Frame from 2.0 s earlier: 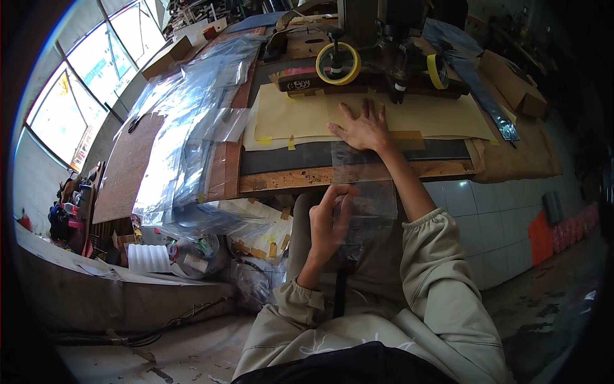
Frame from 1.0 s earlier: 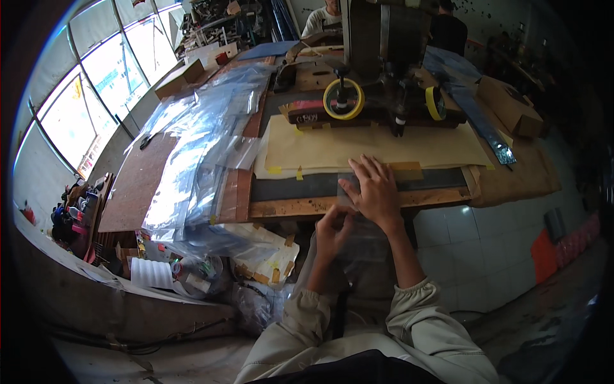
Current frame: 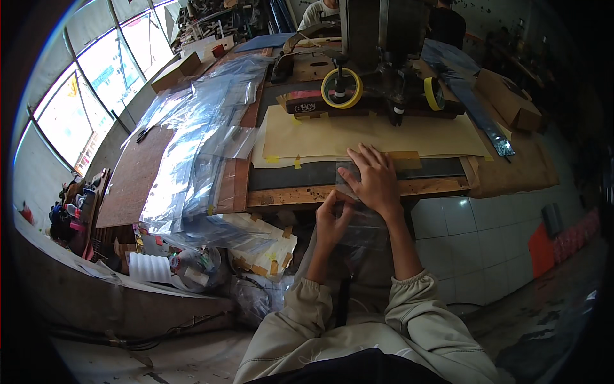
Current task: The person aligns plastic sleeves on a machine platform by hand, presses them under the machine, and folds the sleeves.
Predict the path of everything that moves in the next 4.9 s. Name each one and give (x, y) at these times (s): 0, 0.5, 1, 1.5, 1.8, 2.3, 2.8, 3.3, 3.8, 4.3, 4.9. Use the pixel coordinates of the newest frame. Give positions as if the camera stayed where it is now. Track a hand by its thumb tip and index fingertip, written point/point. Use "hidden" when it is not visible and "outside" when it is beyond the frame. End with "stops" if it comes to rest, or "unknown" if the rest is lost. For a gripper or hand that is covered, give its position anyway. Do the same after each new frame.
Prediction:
clear plastic sleeve: (363, 191) (362, 190) (362, 191) (363, 190) (363, 189) (377, 191) (368, 192) (367, 192) (365, 194) (367, 193) (365, 198)
left hand: (348, 203)/(349, 200) (348, 204)/(349, 203) (348, 206)/(349, 203) (348, 204)/(349, 201) (351, 205)/(350, 201) (356, 206)/(355, 203) (358, 237)/(355, 235) (358, 240)/(354, 235) (356, 242)/(352, 238) (354, 239)/(355, 235) (352, 215)/(353, 211)

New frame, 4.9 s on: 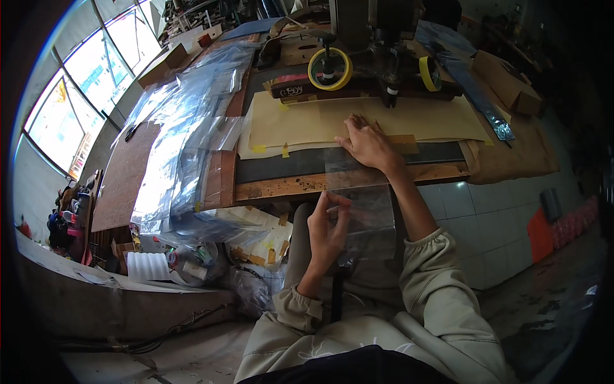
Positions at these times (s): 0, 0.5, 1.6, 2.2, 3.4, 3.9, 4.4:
clear plastic sleeve: (359, 186) (357, 175) stops
left hand: (344, 205)/(345, 201) (342, 189)/(343, 186) (341, 186)/(344, 182) (340, 182)/(342, 179) (342, 186)/(344, 181) stops
right hand: (337, 138)/(350, 120) (336, 128)/(348, 112) (335, 124)/(346, 110) (334, 122)/(345, 106) (351, 139)/(354, 128) (349, 163)/(355, 145) (349, 164)/(355, 147)

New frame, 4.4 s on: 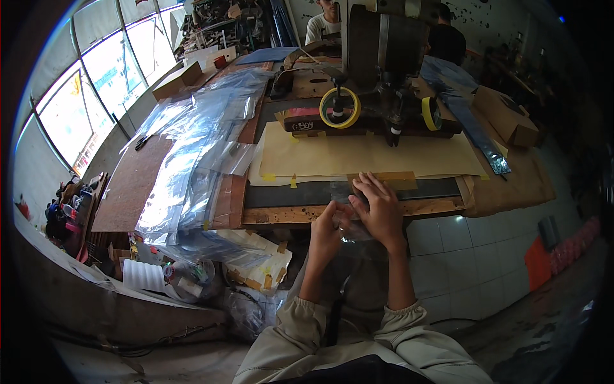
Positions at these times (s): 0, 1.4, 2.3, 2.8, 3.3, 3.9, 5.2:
clear plastic sleeve: (357, 204) (358, 205) (358, 205) (358, 204) (358, 205) (369, 209) (365, 259)
left hand: (347, 216)/(345, 212) (347, 216)/(346, 212) (348, 216)/(347, 212) (348, 216)/(346, 212) (347, 218)/(347, 213) (351, 211)/(350, 209) (339, 271)/(338, 270)

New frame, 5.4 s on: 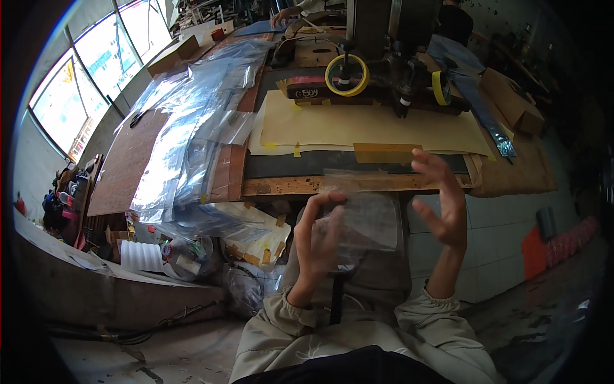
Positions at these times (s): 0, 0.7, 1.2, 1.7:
clear plastic sleeve: (363, 213) (384, 192) (378, 195) (376, 195)
left hand: (339, 211)/(338, 201) (371, 226)/(372, 207) (375, 255)/(387, 246) (378, 253)/(387, 242)
right hand: (416, 188)/(415, 164) (378, 124)/(383, 107) (350, 133)/(349, 120) (347, 133)/(341, 119)

